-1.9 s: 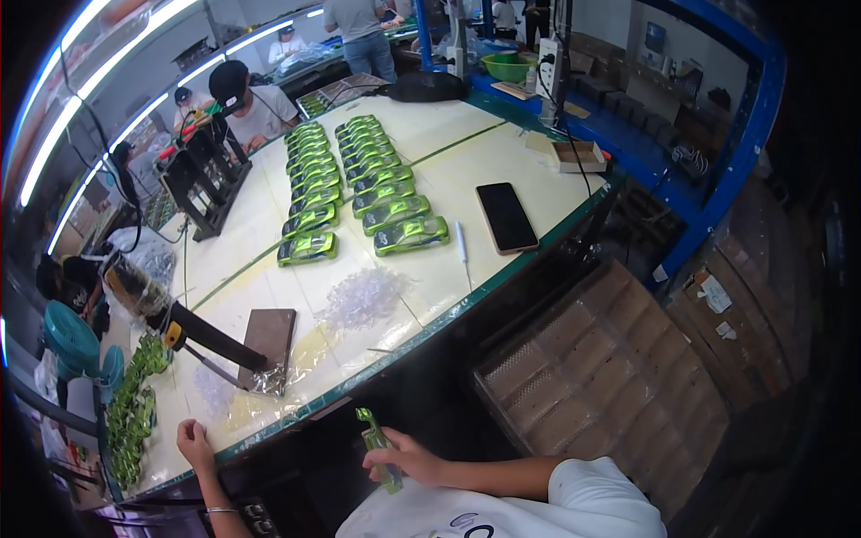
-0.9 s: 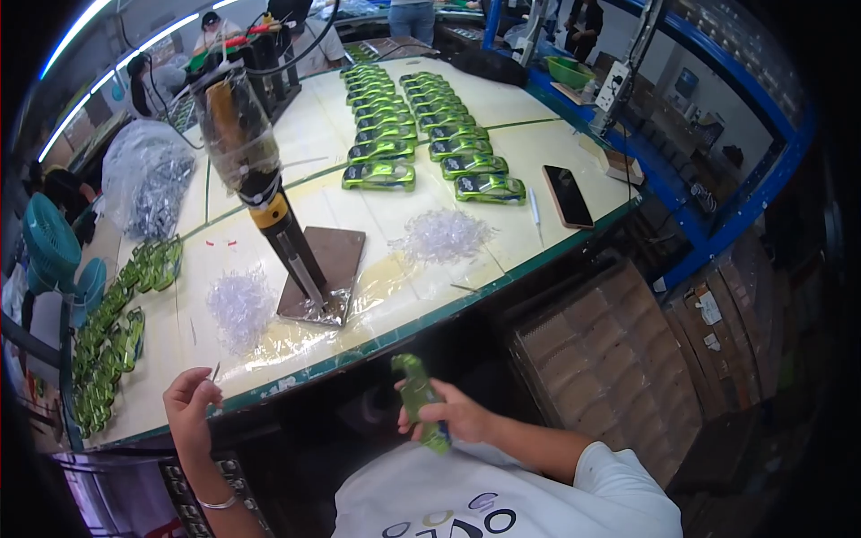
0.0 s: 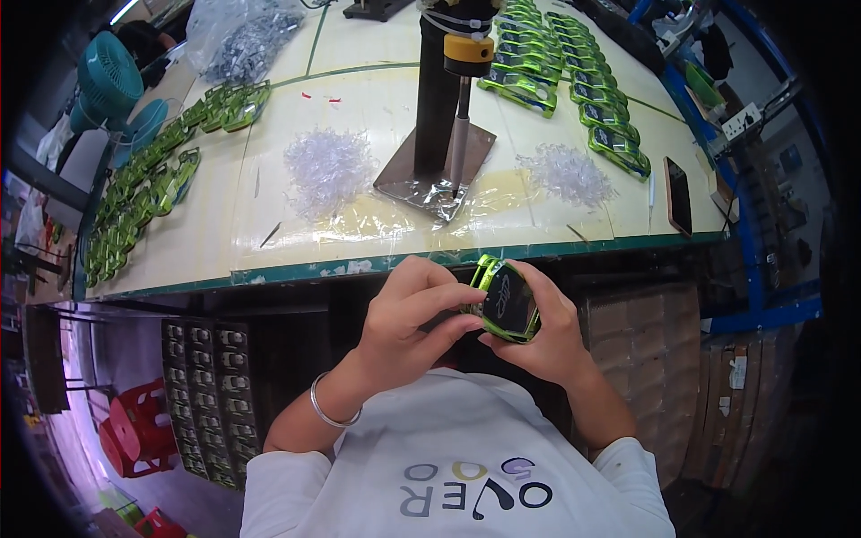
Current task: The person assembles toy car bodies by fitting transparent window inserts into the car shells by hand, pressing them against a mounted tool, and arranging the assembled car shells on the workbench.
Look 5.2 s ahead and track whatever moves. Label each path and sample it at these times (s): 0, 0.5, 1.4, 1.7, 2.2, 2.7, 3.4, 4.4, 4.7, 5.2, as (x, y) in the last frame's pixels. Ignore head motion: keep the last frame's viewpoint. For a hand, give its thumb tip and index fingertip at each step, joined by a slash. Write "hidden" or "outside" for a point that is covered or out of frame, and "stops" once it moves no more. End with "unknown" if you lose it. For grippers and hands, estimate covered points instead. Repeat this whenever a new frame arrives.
green toy car shell: (506, 299) (498, 300) (500, 313) (490, 313) (487, 318) (514, 315) (515, 311) (524, 312) (525, 314) (512, 310)
left hand: (475, 326)/(478, 294) (469, 327)/(476, 301) (469, 325)/(472, 302) (456, 324)/(468, 304) (454, 324)/(466, 305) (485, 331)/(491, 310) (477, 334)/(484, 311) (491, 333)/(498, 309) (493, 339)/(504, 316) (490, 335)/(501, 297)
right hand: (488, 334)/(510, 262) (488, 330)/(507, 264) (489, 346)/(508, 286) (484, 344)/(501, 284) (481, 351)/(494, 291) (499, 354)/(522, 286) (500, 345)/(523, 277) (509, 345)/(531, 278) (511, 345)/(532, 280) (491, 346)/(515, 285)

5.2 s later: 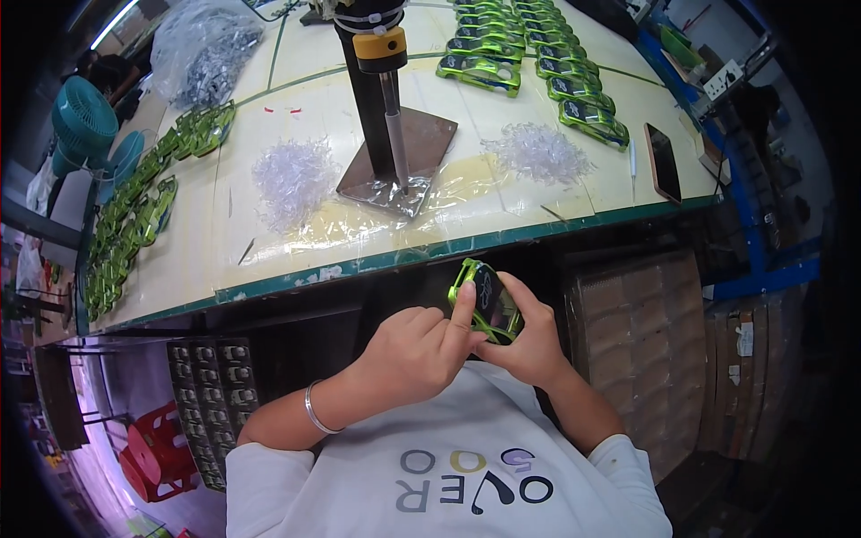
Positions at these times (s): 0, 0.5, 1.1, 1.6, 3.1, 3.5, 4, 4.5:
green toy car shell: (486, 301) (455, 312) (434, 328) (432, 337) (452, 315) (456, 315) (456, 317) (448, 307)
left hand: (465, 329)/(469, 290) (407, 285)/(434, 283) (388, 301)/(413, 304) (390, 310)/(414, 312) (422, 291)/(447, 291) (442, 308)/(455, 295) (446, 313)/(458, 308) (419, 300)/(446, 283)
right hand: (470, 339)/(487, 275) (493, 240)/(496, 215) (487, 141)/(492, 140) (496, 130)/(495, 126) (508, 235)/(511, 235) (486, 289)/(485, 286) (490, 291)/(490, 285) (435, 350)/(452, 263)

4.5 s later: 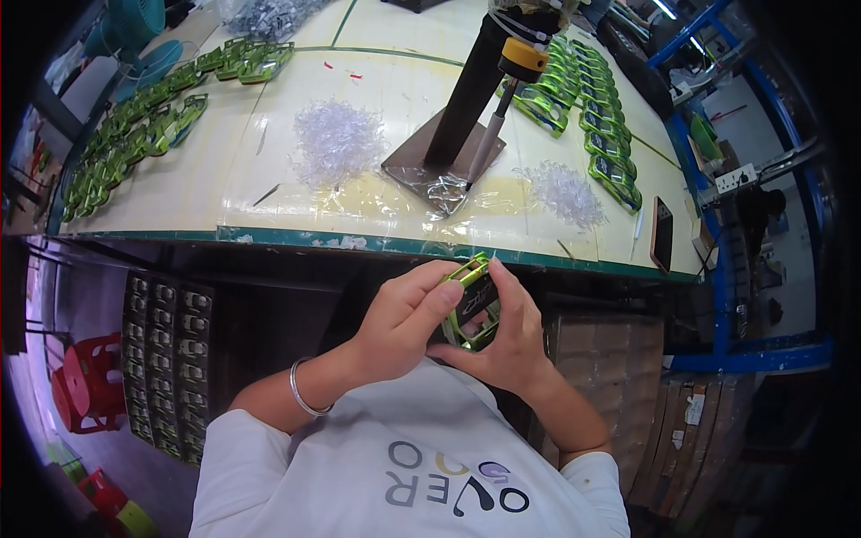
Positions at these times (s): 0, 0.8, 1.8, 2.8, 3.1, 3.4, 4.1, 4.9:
green toy car shell: (472, 304) (441, 283) (485, 234) (506, 225) (502, 224) (502, 214) (503, 201) (505, 236)
left hand: (455, 289)/(476, 281) (445, 292)/(455, 255) (482, 273)/(470, 192) (509, 249)/(470, 197) (505, 263)/(466, 195) (483, 309)/(441, 194) (486, 347)/(440, 193) (469, 332)/(432, 214)
right hand: (438, 344)/(489, 264) (435, 325)/(454, 284) (534, 221)/(472, 201) (559, 227)/(481, 216) (549, 222)/(481, 212) (536, 213)/(484, 218) (541, 207)/(494, 209) (526, 219)/(485, 223)

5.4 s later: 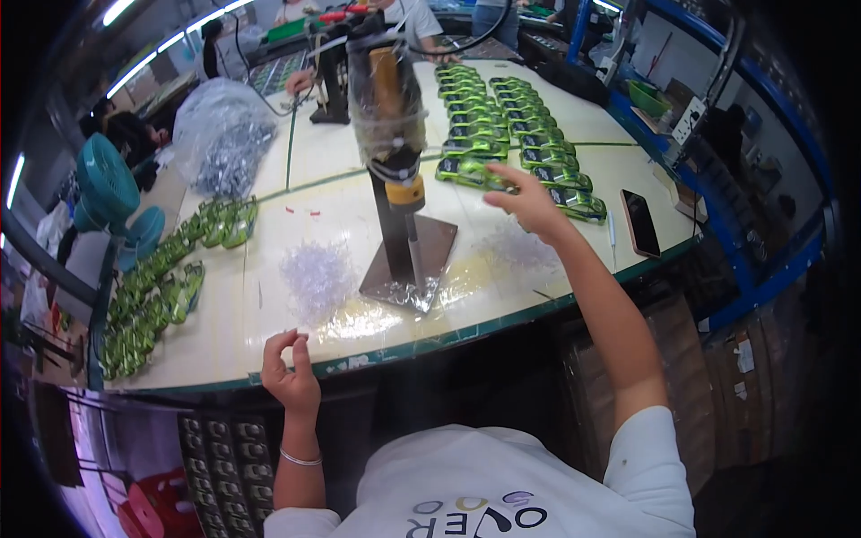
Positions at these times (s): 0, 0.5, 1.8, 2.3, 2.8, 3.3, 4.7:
green toy car shell: (474, 174) (485, 178) (469, 193) stops
green toy car shell: (187, 292) (187, 292) (391, 395) (417, 416) (438, 403) (446, 385) (447, 386)
left hand: (298, 340)/(295, 333) (305, 325)/(301, 323) (382, 398)/(388, 393) (282, 320)/(283, 313) (289, 338)/(288, 332) (383, 391)/(385, 370) (431, 411)/(429, 382)
right hand: (487, 199)/(488, 168) (475, 197)/(474, 172) (415, 385)/(390, 365) (435, 404)/(408, 394) (436, 422)/(420, 377) (443, 419)/(449, 358) (444, 417)/(451, 360)

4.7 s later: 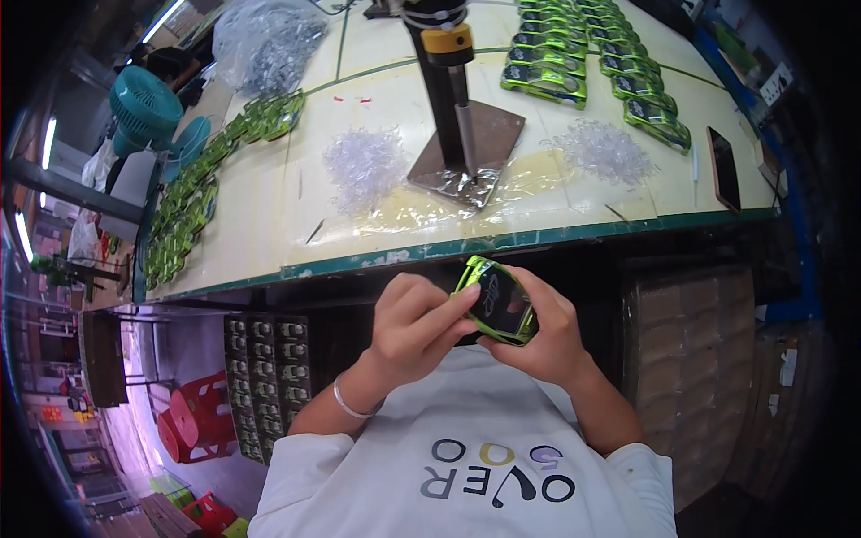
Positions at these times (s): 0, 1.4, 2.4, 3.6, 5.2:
green toy car shell: (495, 300) (485, 316) (510, 334) (501, 290) (530, 239)
left hand: (472, 328)/(475, 292) (441, 286)/(464, 281) (503, 313)/(517, 310) (490, 305)/(489, 271) (509, 266)/(487, 180)
right hand: (486, 337)/(505, 269) (665, 171)/(665, 172) (555, 309)/(553, 312) (481, 327)/(502, 277) (566, 186)/(482, 192)

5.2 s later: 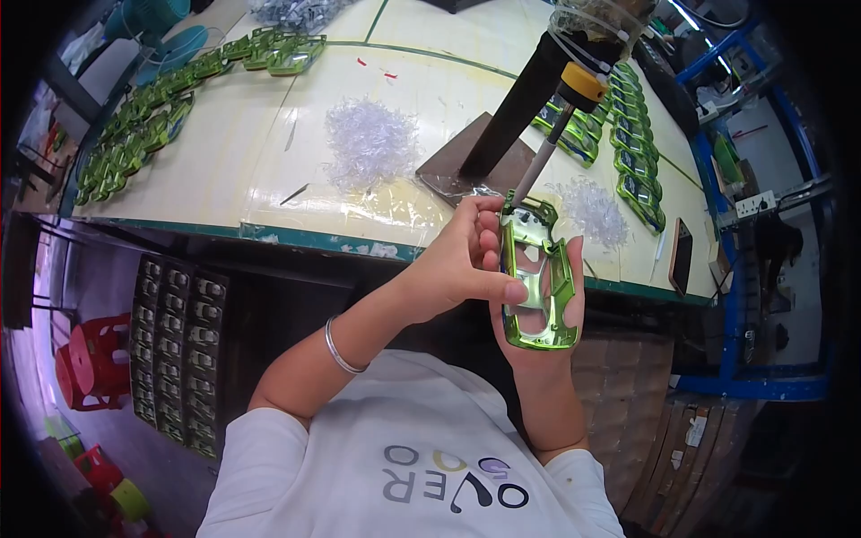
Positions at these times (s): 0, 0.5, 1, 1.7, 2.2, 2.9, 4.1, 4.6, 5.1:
green toy car shell: (537, 274) (541, 274) (541, 259) (554, 254) (540, 268) (557, 132) (556, 115) stops
left hand: (525, 297)/(502, 203) (527, 296)/(503, 210) (511, 319)/(475, 212) (519, 353)/(485, 209) (501, 348)/(474, 228) (341, 183)/(342, 177) (343, 169)/(344, 174) (345, 170)/(345, 175) (340, 155)/(341, 162)
right hand: (580, 238)/(508, 217) (582, 247)/(519, 245) (562, 225)/(522, 226) (569, 220)/(518, 220) (556, 236)/(510, 239) (542, 158)/(542, 129) unknown

